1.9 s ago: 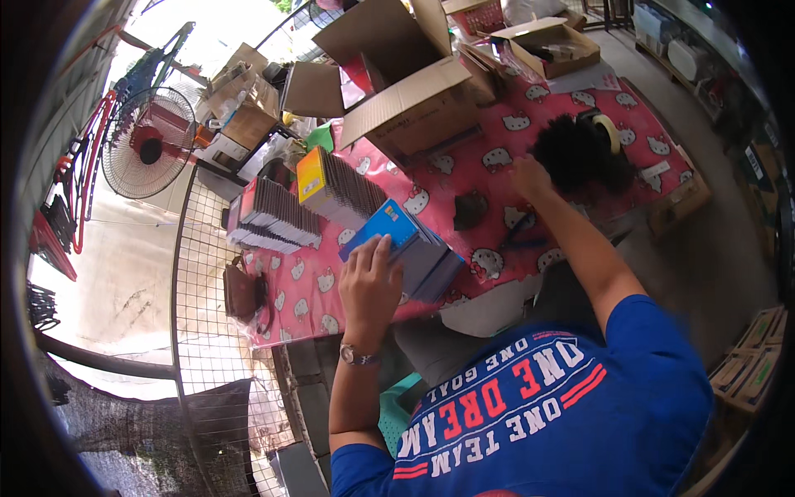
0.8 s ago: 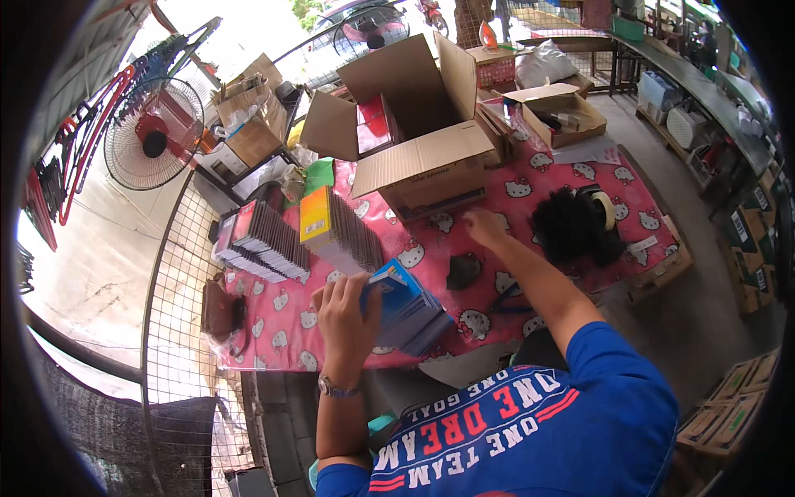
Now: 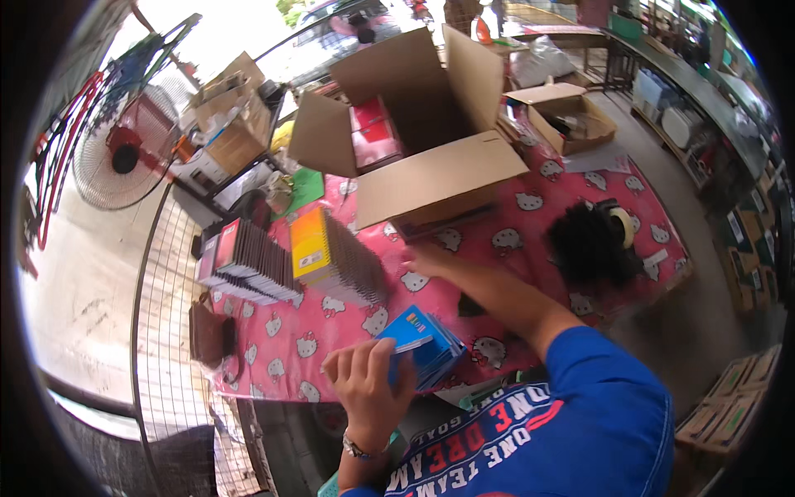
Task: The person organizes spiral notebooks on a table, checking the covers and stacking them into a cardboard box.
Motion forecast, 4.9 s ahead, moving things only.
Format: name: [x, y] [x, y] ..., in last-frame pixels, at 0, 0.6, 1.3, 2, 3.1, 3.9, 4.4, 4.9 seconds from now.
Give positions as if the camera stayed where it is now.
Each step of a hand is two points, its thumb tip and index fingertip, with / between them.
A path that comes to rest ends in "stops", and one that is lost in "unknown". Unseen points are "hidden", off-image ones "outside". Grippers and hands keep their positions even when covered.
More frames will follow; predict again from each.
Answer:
black spiral coil: hidden [457, 261] [459, 257] [492, 242] [453, 235] [423, 284] [418, 307] [423, 307]
left hand: [398, 359]/[384, 347] [396, 342]/[382, 336] [397, 343]/[383, 336] [397, 344]/[383, 337] [400, 339]/[386, 333] [400, 327]/[384, 320] [404, 328]/[389, 321] [405, 327]/[395, 317]
right hand: [398, 270]/[400, 260] [458, 276]/[454, 252] [457, 268]/[455, 257] [495, 247]/[492, 235] [455, 248]/[458, 235] [438, 291]/[418, 272] [429, 305]/[406, 306] [423, 316]/[413, 311]

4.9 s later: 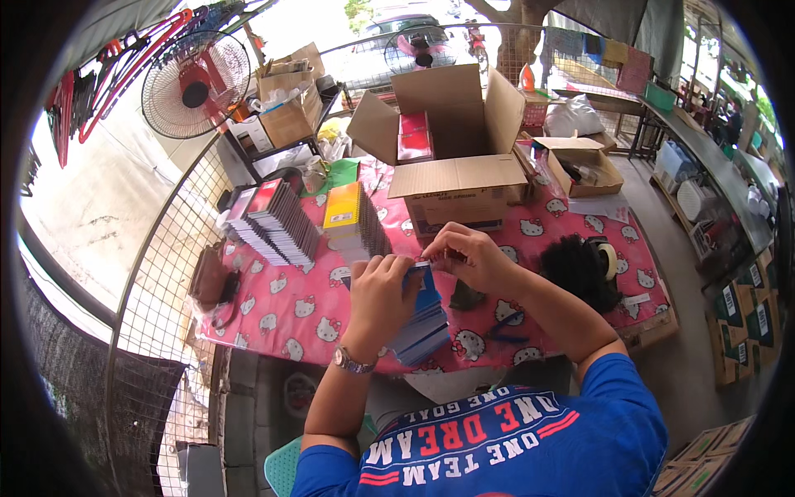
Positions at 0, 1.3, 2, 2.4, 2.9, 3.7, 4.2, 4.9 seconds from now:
blue spiral notebook: [407, 283] [405, 286] [403, 297] [391, 291] [390, 288] [394, 288] stops
dark rubber pad: [467, 296] [467, 296] [452, 301] [423, 251] [434, 242] [462, 298] stops
black spiral coil: [437, 258] [454, 258] [479, 297] [438, 273] [448, 272] [441, 267] stops
left hand: [417, 275]/[411, 265] [422, 278]/[413, 269] [413, 288]/[414, 277] [397, 286]/[380, 276] [404, 285]/[384, 274] [403, 283]/[380, 275] [404, 282]/[382, 275] [407, 287]/[387, 278]
right hand: [435, 267]/[429, 259] [445, 272]/[427, 258] [448, 308]/[449, 292] [431, 268]/[402, 259] [426, 256]/[410, 258] [432, 243]/[432, 261] [440, 280]/[450, 260] [440, 278]/[444, 262]

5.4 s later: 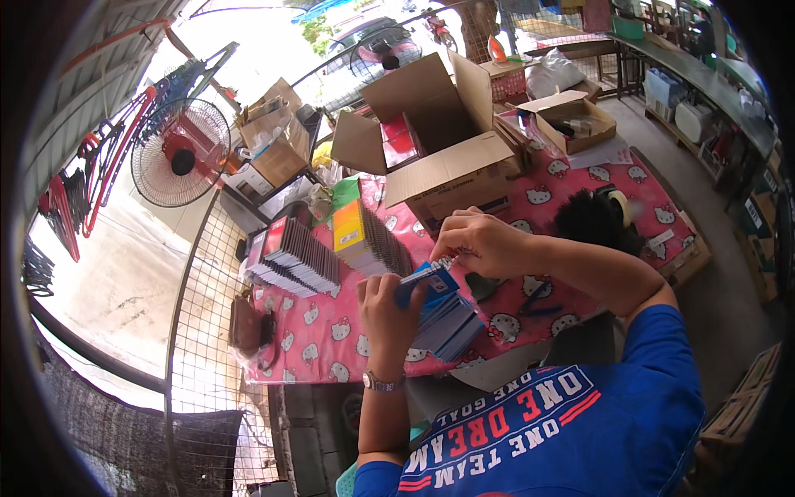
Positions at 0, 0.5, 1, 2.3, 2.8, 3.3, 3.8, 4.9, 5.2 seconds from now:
blue spiral notebook: [417, 290] [410, 291] [423, 289] [420, 291] [420, 295] [421, 288] [409, 268] [386, 270] [385, 268]
dark rubber pad: [482, 286] [482, 286] [482, 286] [415, 249] [406, 256] [391, 270] [476, 289] [480, 282] [480, 282]
blue-handled pliers: [537, 303] [537, 303] [537, 303] [537, 303] [537, 303] [537, 303] hidden [411, 323] [406, 320]
black spiral coil: [450, 261] [438, 258] hidden [433, 270] [431, 274] [413, 274] [398, 256] [381, 268] [377, 269]
left hand: [421, 285]/[399, 283] [413, 286]/[392, 285] [419, 291]/[400, 285] [395, 299]/[381, 285] [392, 294]/[382, 281] [395, 292]/[379, 283] [379, 288]/[372, 287] [376, 307]/[367, 303] [366, 312]/[364, 307]
right hand: [454, 263]/[441, 257] [446, 263]/[431, 260] [461, 260]/[458, 256] [443, 260]/[420, 258] [418, 253]/[392, 259] [405, 256]/[386, 264] [475, 304]/[473, 287] [416, 347]/[402, 310] [415, 340]/[401, 306]

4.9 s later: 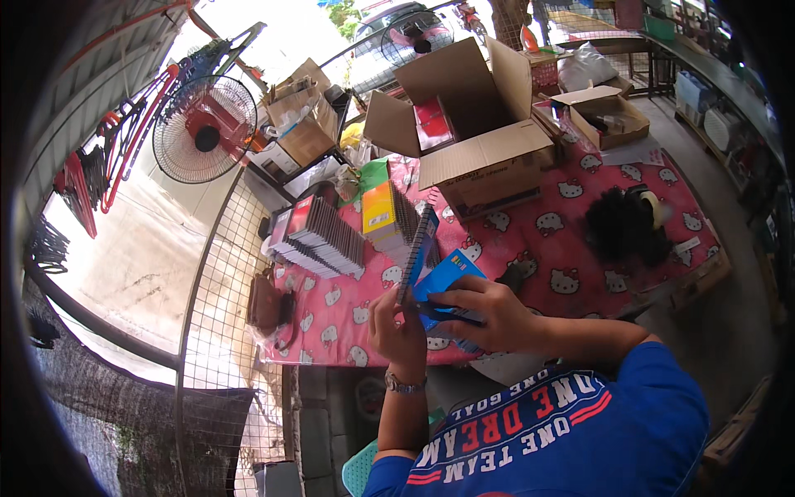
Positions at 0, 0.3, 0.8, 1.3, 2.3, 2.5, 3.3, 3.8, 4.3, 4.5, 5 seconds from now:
blue spiral notebook: [419, 255] [418, 252] [396, 256] [419, 331] stops
dark rubber pad: [517, 272] [517, 272] [517, 272] [517, 272] [517, 272] [517, 272] [508, 269] [506, 268] [477, 242] [472, 242] [450, 244]
blue-handled pliers: [447, 312] [444, 308] [441, 308] hidden hidden [587, 296] stops
black spiral coil: [414, 252] [410, 253] [387, 253] hidden hidden hidden hidden hidden hidden hidden hidden
black spiral coil: hidden hidden hidden hidden [480, 245] [481, 253] [488, 260] [491, 264] [488, 255] [479, 259] [450, 258]
left hand: [406, 292]/[397, 287] [395, 297]/[393, 292] [379, 303]/[373, 305] [380, 332]/[371, 331] [450, 280]/[446, 266] [453, 285]/[448, 270] [468, 279]/[462, 260] [457, 276]/[441, 270] [452, 274]/[432, 265] [429, 281]/[413, 269] [428, 275]/[414, 266]
right hand: [446, 336]/[434, 297] [445, 329]/[434, 292] [450, 323]/[436, 301] [546, 285]/[547, 267] [481, 267]/[468, 250] [483, 262]/[469, 255] [478, 259]/[471, 246] [496, 277]/[497, 264] [486, 245]/[464, 243] [482, 242]/[447, 240] [462, 252]/[440, 249]

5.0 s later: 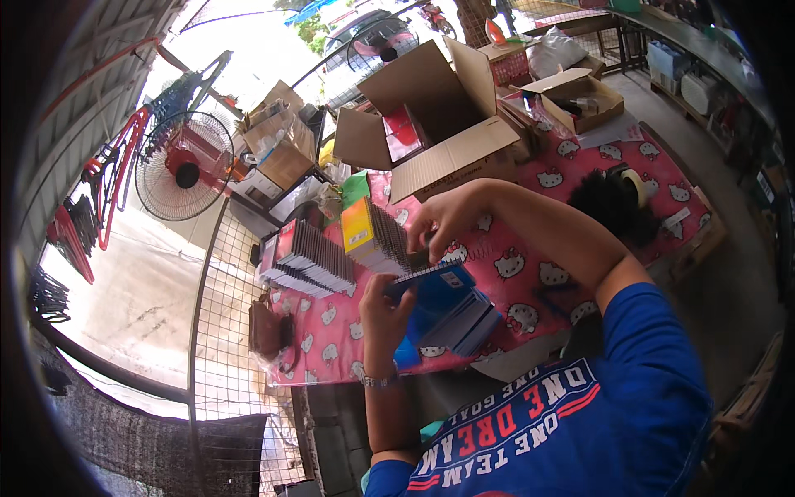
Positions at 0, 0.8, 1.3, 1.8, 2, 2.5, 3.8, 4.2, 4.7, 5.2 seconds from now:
blue spiral notebook: [432, 288] [419, 268] [407, 266] [355, 282] [355, 327] [407, 351] stops
dark rubber pad: [420, 260] [510, 263] stops
blue-handled pliers: [554, 297] [481, 308] [442, 312] [445, 294] [529, 274] [544, 306] stops
black spiral coil: [429, 270] [407, 260] [415, 251] [364, 271] [357, 323] hidden hidden hidden hidden hidden
left hand: [409, 290]/[395, 282] [390, 286]/[387, 284] [407, 288]/[397, 284] [353, 310]/[349, 307] [345, 322]/[346, 317] [372, 307]/[368, 300] [434, 296]/[427, 286] [437, 293]/[430, 285] [442, 292]/[436, 272] [445, 296]/[437, 278]
right hand: [436, 264]/[416, 263] [524, 303]/[522, 268] [464, 323]/[448, 284] [457, 318]/[441, 294] [527, 288]/[522, 264] [575, 232]/[577, 225] [464, 268]/[454, 265] [465, 282]/[463, 271] [466, 275]/[451, 256] [458, 255]/[451, 241]

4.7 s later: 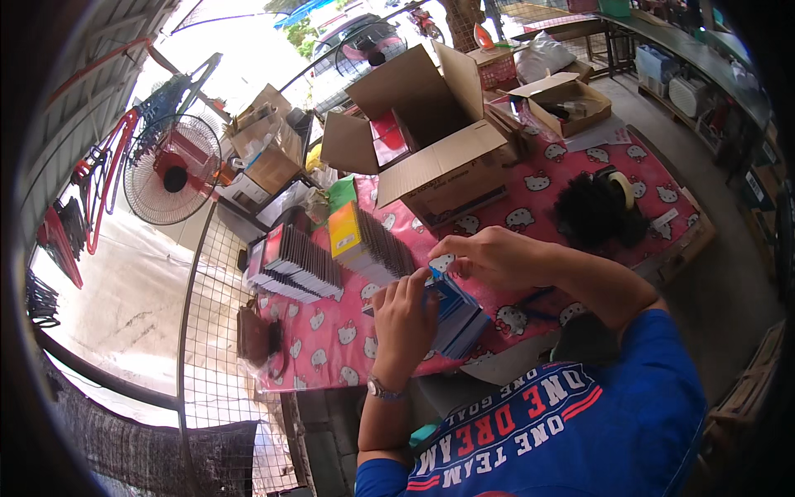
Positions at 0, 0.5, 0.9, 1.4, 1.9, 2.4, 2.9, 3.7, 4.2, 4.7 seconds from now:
dark rubber pad: [500, 264] [500, 264] [455, 234] [427, 251] [431, 234] [494, 269] [506, 271] [506, 271] [506, 271] [495, 259]
black spiral coil: [452, 265] [462, 277] [460, 273] [457, 269] [447, 258] [461, 255] [434, 261] [435, 262] [433, 266] [479, 259]
left hand: [432, 294]/[426, 274] [435, 298]/[427, 280] [414, 301]/[404, 287] [414, 292]/[399, 283] [400, 290]/[390, 286] [409, 287]/[394, 286] [411, 285]/[392, 288] [408, 288]/[392, 294] [408, 289]/[393, 295] [412, 289]/[397, 284]
right hand: [457, 276]/[441, 257] [447, 256]/[441, 243] [456, 257]/[456, 246] [448, 258]/[430, 258] [431, 227]/[402, 240] [490, 274]/[491, 254] [434, 280]/[434, 257] [436, 272]/[432, 257] [430, 268]/[433, 254] [479, 262]/[482, 246]

